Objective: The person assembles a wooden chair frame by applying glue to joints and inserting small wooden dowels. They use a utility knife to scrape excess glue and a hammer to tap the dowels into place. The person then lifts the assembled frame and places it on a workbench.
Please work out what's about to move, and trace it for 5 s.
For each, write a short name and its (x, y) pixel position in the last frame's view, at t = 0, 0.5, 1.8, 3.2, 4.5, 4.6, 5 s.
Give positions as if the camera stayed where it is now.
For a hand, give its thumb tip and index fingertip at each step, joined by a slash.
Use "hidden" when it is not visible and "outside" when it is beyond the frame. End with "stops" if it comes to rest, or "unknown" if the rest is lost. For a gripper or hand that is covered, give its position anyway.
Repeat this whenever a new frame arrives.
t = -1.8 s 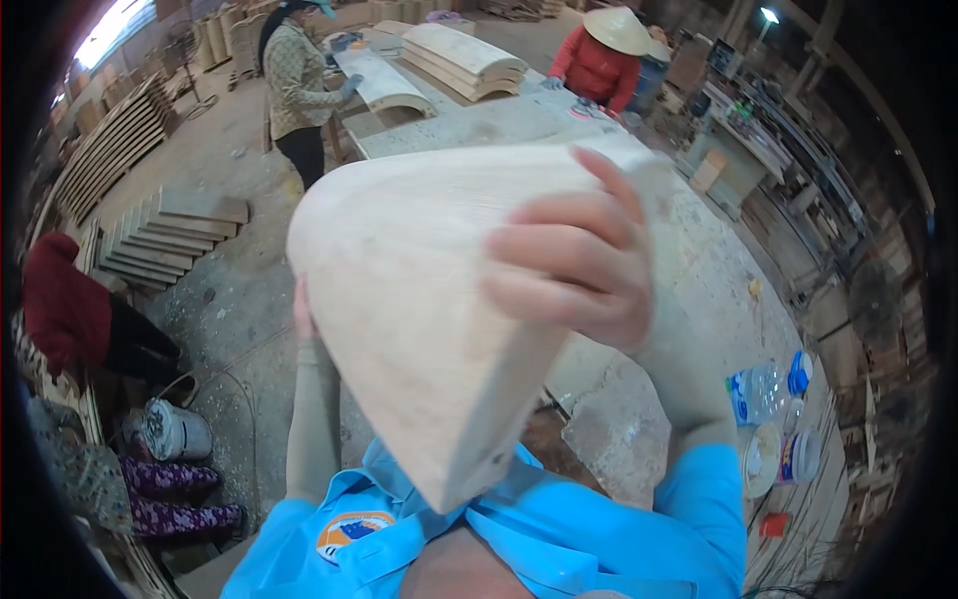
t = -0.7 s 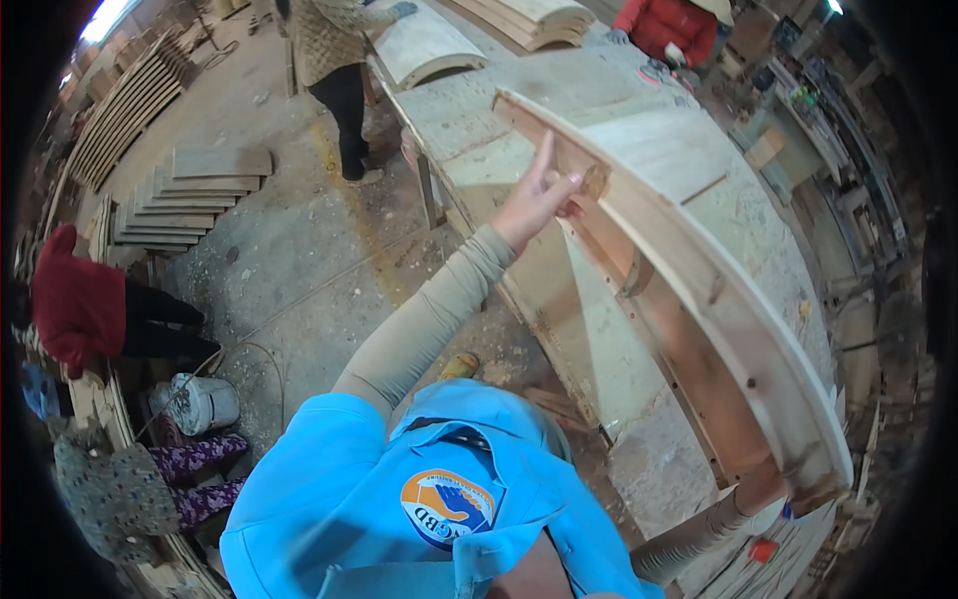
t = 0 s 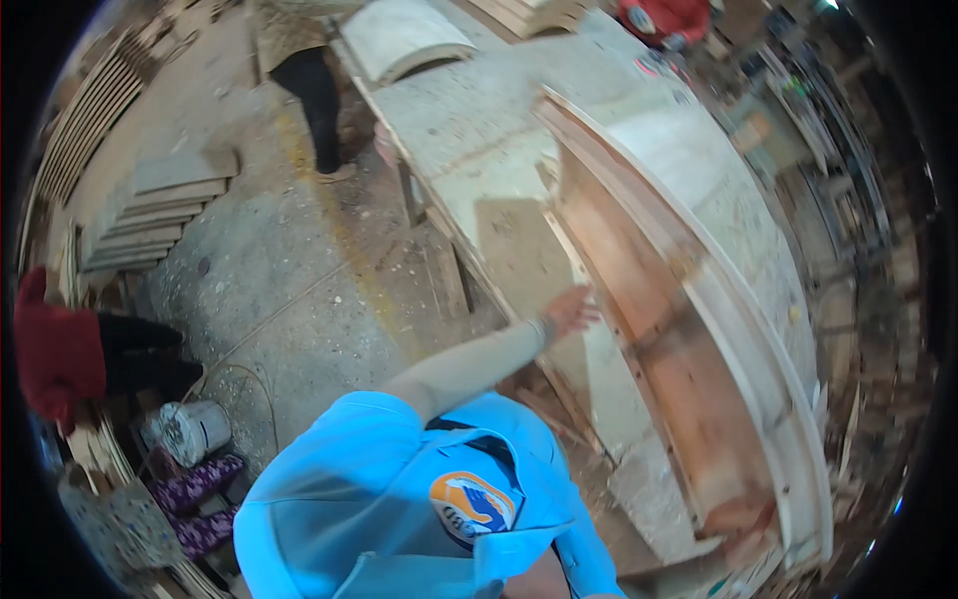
curved wooden chair frame: (669, 325) (656, 320) (530, 192) (530, 174) (551, 194) (552, 192) (573, 235)
left hand: (586, 282)/(591, 291) (597, 281)/(595, 288) (421, 177)/(422, 189) (524, 77)/(558, 44) (453, 159)/(466, 160) (453, 160)/(466, 161) (502, 117)/(524, 76)

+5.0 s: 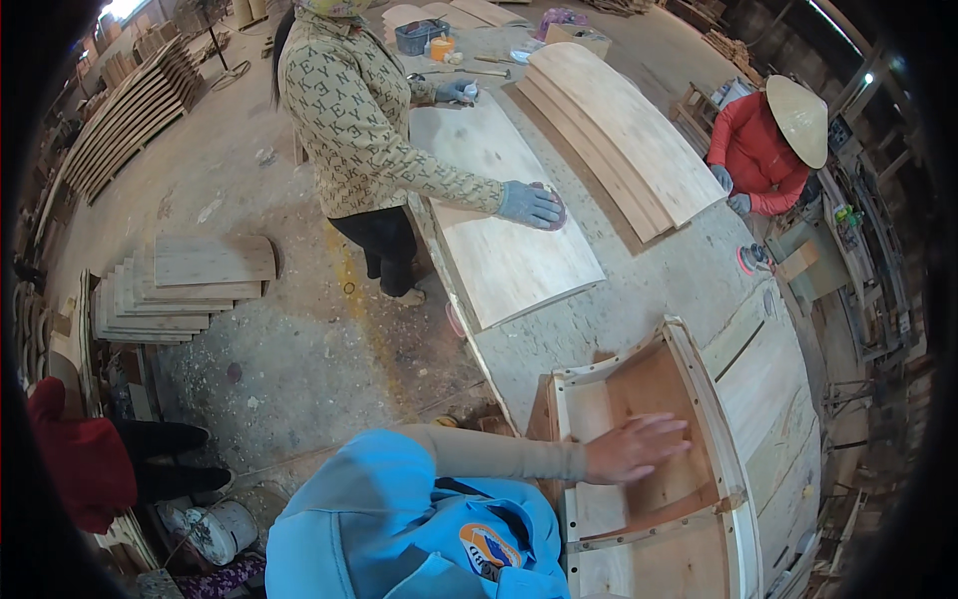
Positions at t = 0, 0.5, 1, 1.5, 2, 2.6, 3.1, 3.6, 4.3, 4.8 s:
curved wooden chair frame: (656, 512) (655, 516) (653, 523) (661, 543) (619, 532) (620, 535) (593, 535) (634, 535) (732, 548) (749, 535)
left hand: (648, 467)/(687, 442) (704, 490)/(736, 487) (705, 497)/(733, 495) (687, 504)/(724, 506) (645, 484)/(668, 484) (546, 452)/(547, 453) (566, 473)/(555, 456) (570, 467)/(574, 461) (733, 473)/(726, 460) (748, 477)/(740, 458)

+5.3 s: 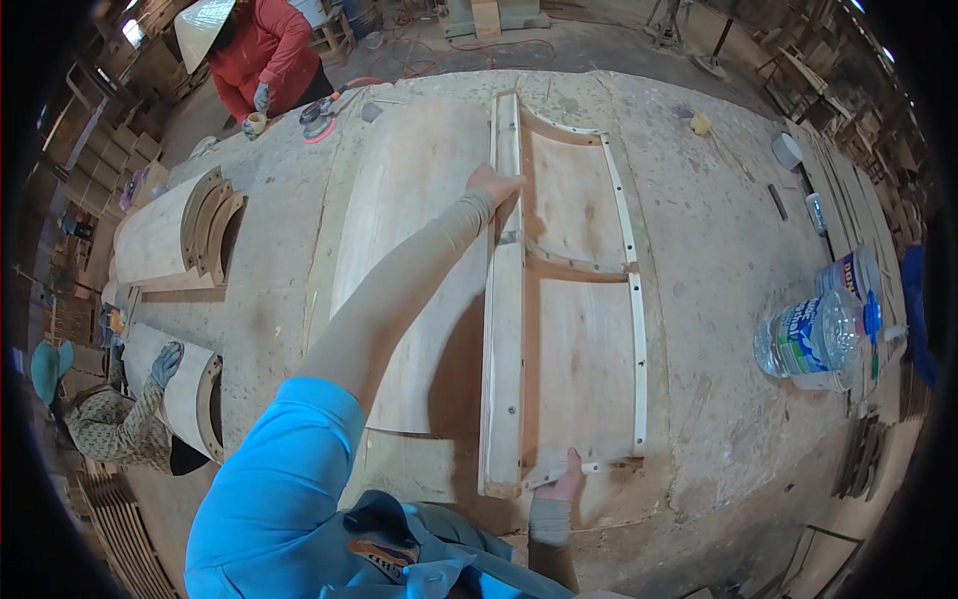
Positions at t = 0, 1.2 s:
curved wooden chair frame: (569, 282) (528, 353)
left hand: (523, 183)/(494, 177) (402, 558)/(413, 534)
right hand: (572, 447)/(566, 444) (477, 537)/(486, 515)

